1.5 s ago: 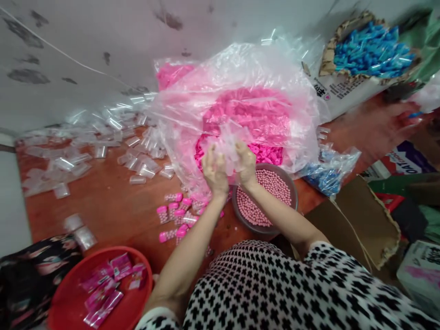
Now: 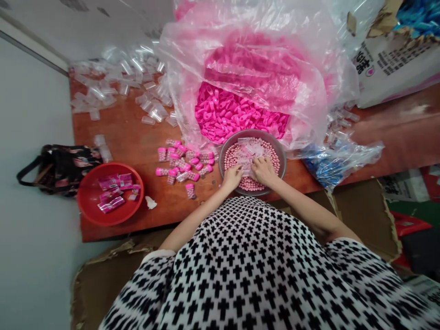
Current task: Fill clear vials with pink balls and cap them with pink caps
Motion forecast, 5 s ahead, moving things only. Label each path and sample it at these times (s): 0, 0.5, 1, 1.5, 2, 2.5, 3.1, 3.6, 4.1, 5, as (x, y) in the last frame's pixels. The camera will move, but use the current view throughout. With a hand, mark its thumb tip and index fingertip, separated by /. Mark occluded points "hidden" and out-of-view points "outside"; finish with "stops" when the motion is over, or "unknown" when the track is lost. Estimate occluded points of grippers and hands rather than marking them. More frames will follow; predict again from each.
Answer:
clear vial: hidden hidden hidden hidden (246, 173) (242, 170) (241, 173) (235, 165) (234, 161) (244, 166)
left hand: (243, 171)/(244, 166) (241, 168)/(237, 169) (253, 170)/(251, 166) (248, 164)/(244, 151) (227, 170)/(227, 164) (242, 173)/(242, 167) (241, 175)/(242, 170) (239, 167)/(238, 163) (240, 162)/(238, 158) (248, 169)/(249, 162)
right hand: (251, 174)/(253, 168) (256, 174)/(257, 171) (252, 175)/(250, 170) (260, 178)/(259, 175) (241, 176)/(241, 174) (245, 176)/(244, 165) (244, 176)/(242, 176) (279, 123)/(276, 125) (279, 115)/(277, 121) (259, 164)/(260, 150)

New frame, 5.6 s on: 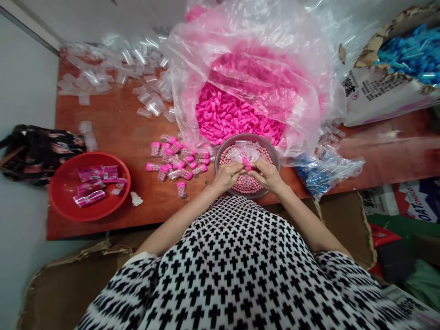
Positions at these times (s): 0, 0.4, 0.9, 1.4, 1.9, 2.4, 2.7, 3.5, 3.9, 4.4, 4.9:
clear vial: (242, 167) (243, 168) (238, 164) (204, 159) hidden hidden hidden hidden hidden hidden hidden
pink cap: (246, 162) (250, 169) (243, 159) (209, 155) hidden hidden hidden hidden hidden hidden hidden
clear vial: hidden hidden hidden hidden (248, 160) (248, 178) (244, 177) (236, 175) (231, 172) (238, 169) (229, 167)
left hand: (247, 171)/(248, 173) (245, 170)/(246, 169) (243, 165)/(241, 164) (208, 161)/(207, 160) (219, 161)/(221, 158) (232, 167)/(235, 163) (226, 169)/(229, 165) (223, 175)/(225, 167) (229, 176)/(230, 168) (237, 173)/(238, 167) (233, 169)/(233, 165)
right hand: (249, 173)/(249, 171) (247, 175)/(240, 155) (238, 173)/(243, 153) (228, 168)/(230, 146) (246, 160)/(246, 154) (247, 180)/(248, 178) (237, 182)/(237, 181) (235, 177)/(235, 177) (232, 177)/(231, 173) (244, 174)/(239, 165) (246, 174)/(244, 172)

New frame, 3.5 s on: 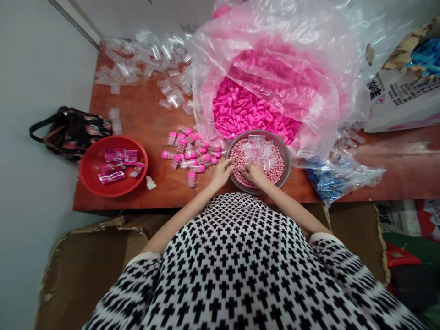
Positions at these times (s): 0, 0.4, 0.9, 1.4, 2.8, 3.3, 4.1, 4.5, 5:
clear vial: (245, 171) (241, 166) (248, 162) (239, 160) (236, 159) (231, 159) (235, 156) (245, 139) (244, 147)
pink cap: hidden hidden hidden hidden hidden hidden hidden (256, 137) (255, 151)
left hand: (232, 168)/(235, 160) (239, 169)/(240, 162) (246, 166)/(248, 161) (243, 162)/(243, 159) (240, 159)/(241, 155) (235, 160)/(236, 156) (238, 154)/(238, 152) (247, 141)/(248, 140) (247, 146)/(247, 147)
right hand: (243, 172)/(244, 172) (241, 171)/(240, 167) (254, 168)/(249, 159) (255, 169)/(254, 167) (273, 142)/(270, 142) (266, 139)/(263, 136) (276, 121)/(274, 120) (265, 133)/(266, 131) (254, 156)/(250, 151)

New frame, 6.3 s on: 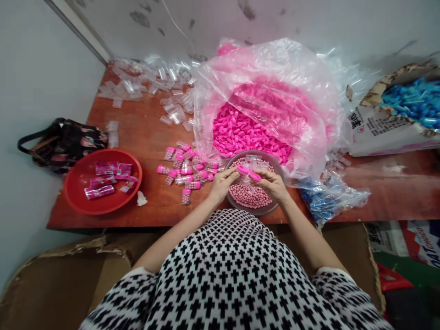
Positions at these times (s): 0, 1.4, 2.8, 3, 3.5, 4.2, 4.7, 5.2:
clear vial: hidden (244, 169) (238, 181) (235, 178) (215, 176) (223, 176) (230, 168) (236, 172)
left hand: (239, 172)/(241, 166) (225, 178)/(227, 172) (236, 181)/(238, 177) (236, 180)/(237, 177) (217, 177)/(213, 172) (227, 178)/(226, 171) (233, 170)/(235, 165) (238, 176)/(241, 171)
right hand: (260, 179)/(255, 170) (245, 167)/(244, 166) (238, 184)/(241, 180) (244, 181)/(244, 177) (234, 184)/(235, 175) (262, 177)/(260, 182) (271, 178)/(271, 181) (268, 151)/(265, 151)

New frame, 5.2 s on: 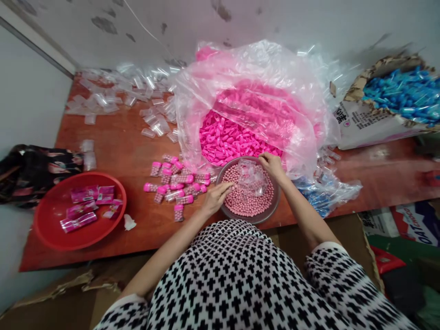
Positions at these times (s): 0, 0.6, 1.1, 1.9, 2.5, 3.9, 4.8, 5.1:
clear vial: (230, 185) (228, 178) (231, 174) (234, 189) (233, 203) hidden hidden hidden
pink cap: hidden hidden (235, 170) (239, 189) (238, 202) hidden hidden hidden
clear vial: hidden hidden hidden hidden hidden (250, 190) (226, 188) (226, 184)
left hand: (232, 189)/(234, 183) (230, 182)/(233, 176) (232, 178)/(235, 172) (236, 191)/(239, 184) (234, 204)/(238, 198) (252, 197)/(254, 186) (230, 190)/(229, 185) (229, 187)/(229, 181)
right hand: (261, 157)/(258, 157) (244, 145)/(242, 145) (239, 173)/(234, 168) (242, 195)/(237, 186) (239, 202)/(232, 201) (252, 192)/(252, 188) (254, 166)/(251, 165) (255, 139)/(255, 138)

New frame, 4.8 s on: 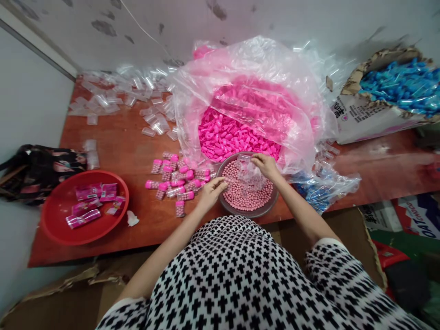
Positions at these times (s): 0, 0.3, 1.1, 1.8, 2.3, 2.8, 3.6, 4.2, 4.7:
clear vial: (225, 182) (225, 178) (219, 172) (227, 161) (238, 174) (233, 175) (234, 182) (227, 179) (225, 187)
pink cap: hidden hidden hidden (244, 155) (247, 166) (243, 171) (238, 181) (231, 177) (230, 184)
pink cap: hidden hidden hidden hidden hidden hidden hidden (246, 177) (234, 181)
left hand: (228, 183)/(228, 179) (227, 180)/(228, 176) (221, 174)/(222, 169) (230, 163)/(229, 158) (239, 178)/(240, 173) (233, 181)/(235, 174) (237, 185)/(240, 180) (228, 182)/(229, 175) (225, 186)/(229, 179)
right hand: (251, 160)/(249, 160) (252, 135)/(253, 134) (249, 133)/(250, 130) (248, 155)/(246, 152) (247, 167)/(250, 162) (243, 178)/(238, 170) (241, 185)/(236, 183) (246, 183)/(240, 175) (231, 183)/(227, 182)

